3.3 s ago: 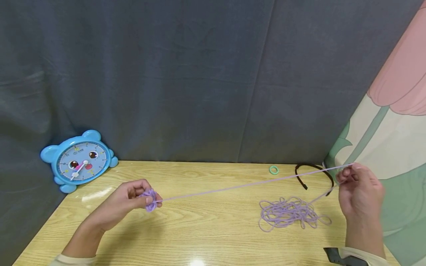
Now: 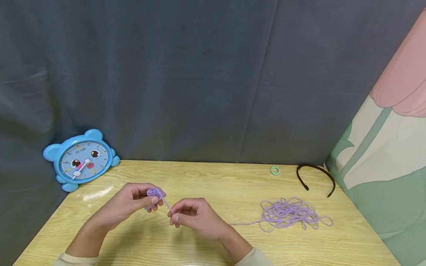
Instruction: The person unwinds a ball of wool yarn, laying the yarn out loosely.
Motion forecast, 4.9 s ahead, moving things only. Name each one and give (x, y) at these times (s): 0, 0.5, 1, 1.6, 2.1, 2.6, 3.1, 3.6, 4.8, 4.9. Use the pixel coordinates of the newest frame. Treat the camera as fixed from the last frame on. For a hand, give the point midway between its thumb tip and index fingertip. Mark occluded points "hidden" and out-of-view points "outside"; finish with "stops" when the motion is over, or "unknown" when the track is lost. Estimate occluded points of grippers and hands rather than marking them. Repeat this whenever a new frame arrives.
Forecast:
left hand: (165, 199) (163, 195) (161, 186) (163, 189) (163, 193) (162, 193) (161, 192) (161, 192) (159, 190) (158, 190)
right hand: (176, 216) (205, 190) (220, 188) (240, 179) (255, 171) (267, 167) (284, 162) (300, 160) (348, 166) (353, 166)

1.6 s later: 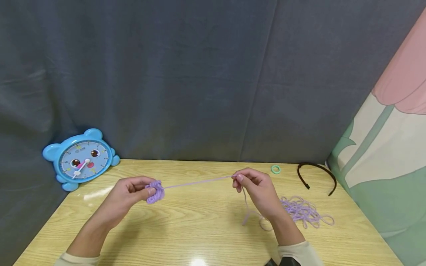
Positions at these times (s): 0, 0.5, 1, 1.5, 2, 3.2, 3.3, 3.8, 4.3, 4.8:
right hand: (240, 179) (255, 170) (267, 166) (285, 161) (301, 159) (349, 164) (355, 165) (365, 166) (333, 160) (246, 175)

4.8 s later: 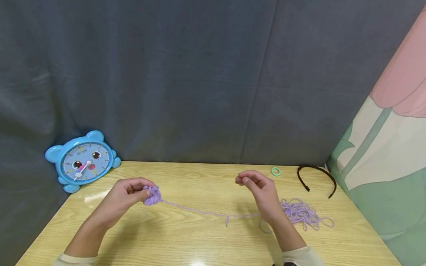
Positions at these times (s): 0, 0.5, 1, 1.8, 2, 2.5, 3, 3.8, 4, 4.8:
purple wool yarn: (152, 195) (154, 196) (155, 197) (157, 199) (159, 202) (162, 208) (158, 207) (155, 196) (155, 196) (152, 193)
left hand: (159, 191) (161, 192) (162, 192) (163, 195) (164, 199) (166, 209) (165, 206) (163, 198) (162, 197) (160, 195)
right hand: (246, 177) (201, 192) (177, 208) (208, 200) (215, 196) (225, 190) (238, 182) (256, 173) (261, 170) (286, 169)

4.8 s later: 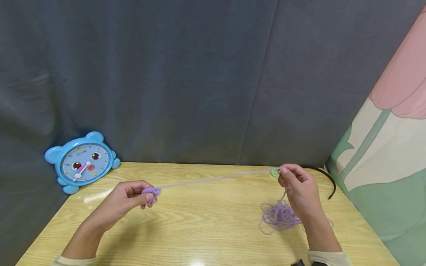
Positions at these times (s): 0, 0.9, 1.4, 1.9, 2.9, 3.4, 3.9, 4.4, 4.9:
purple wool yarn: (152, 194) (147, 185) (146, 183) (143, 183) (141, 183) (146, 185) (150, 187) (151, 188) (153, 188)
left hand: (160, 196) (155, 186) (155, 183) (153, 185) (146, 184) (152, 184) (157, 186) stops
right hand: (285, 170) (314, 169) (321, 175) (333, 178) (354, 178) (335, 179) (272, 174) (213, 184) (179, 197)

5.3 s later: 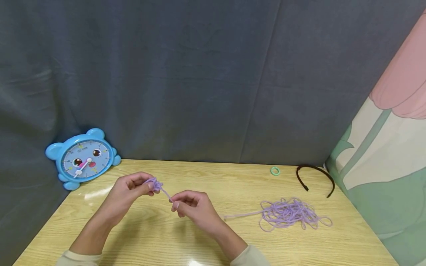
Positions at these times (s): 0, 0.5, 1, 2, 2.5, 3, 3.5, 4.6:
right hand: (177, 203) (196, 199) (228, 187) (267, 176) (285, 170) (297, 168) (317, 170) (351, 173)

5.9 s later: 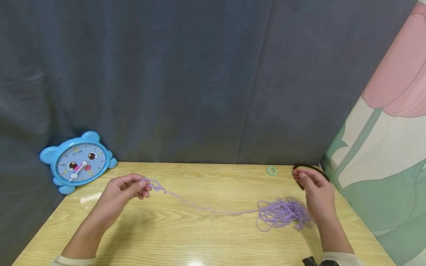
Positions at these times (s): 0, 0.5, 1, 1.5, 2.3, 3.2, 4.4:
purple wool yarn: (155, 185) (154, 186) (155, 186) (155, 186) (163, 182) (196, 182) (279, 213)
right hand: (302, 172) (224, 177) (183, 192) (179, 199) (223, 185) (250, 181) (293, 193)

